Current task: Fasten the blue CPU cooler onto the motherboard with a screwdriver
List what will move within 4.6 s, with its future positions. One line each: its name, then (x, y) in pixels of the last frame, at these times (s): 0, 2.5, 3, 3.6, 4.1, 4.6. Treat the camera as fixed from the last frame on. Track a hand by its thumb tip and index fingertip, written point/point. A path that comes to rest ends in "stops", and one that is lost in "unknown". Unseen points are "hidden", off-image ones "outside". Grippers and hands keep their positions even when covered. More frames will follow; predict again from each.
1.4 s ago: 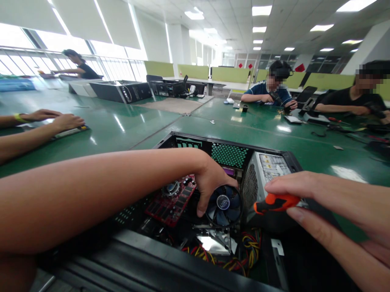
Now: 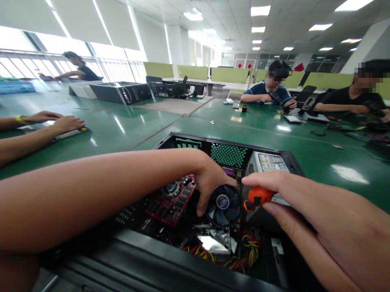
orange and black screwdriver: (256, 199) hidden hidden (256, 175) (261, 183) (260, 185)
left hand: (198, 216)/(230, 210) (181, 193)/(223, 189) (189, 193)/(227, 189) (198, 195)/(234, 192) (197, 204)/(230, 200) (200, 204)/(233, 198)

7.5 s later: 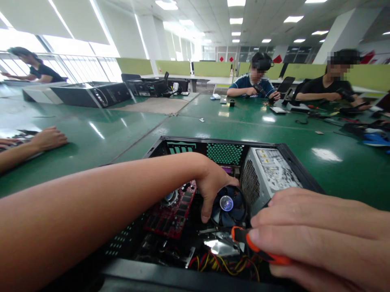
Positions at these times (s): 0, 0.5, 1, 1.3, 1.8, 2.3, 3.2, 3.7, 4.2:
orange and black screwdriver: hidden hidden hidden (279, 194) (280, 202) (267, 231) hidden hidden (267, 236)
left hand: (200, 215)/(234, 201) (203, 219)/(236, 203) (204, 222)/(237, 206) (204, 224)/(241, 205) (203, 222)/(240, 203) (203, 223)/(235, 207) (202, 220)/(235, 204) stops

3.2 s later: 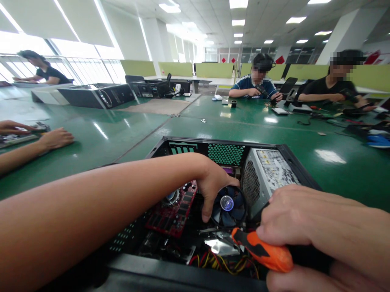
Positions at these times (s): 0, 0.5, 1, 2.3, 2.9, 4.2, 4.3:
orange and black screwdriver: hidden hidden (264, 234) hidden (280, 196) (256, 230) (253, 230)

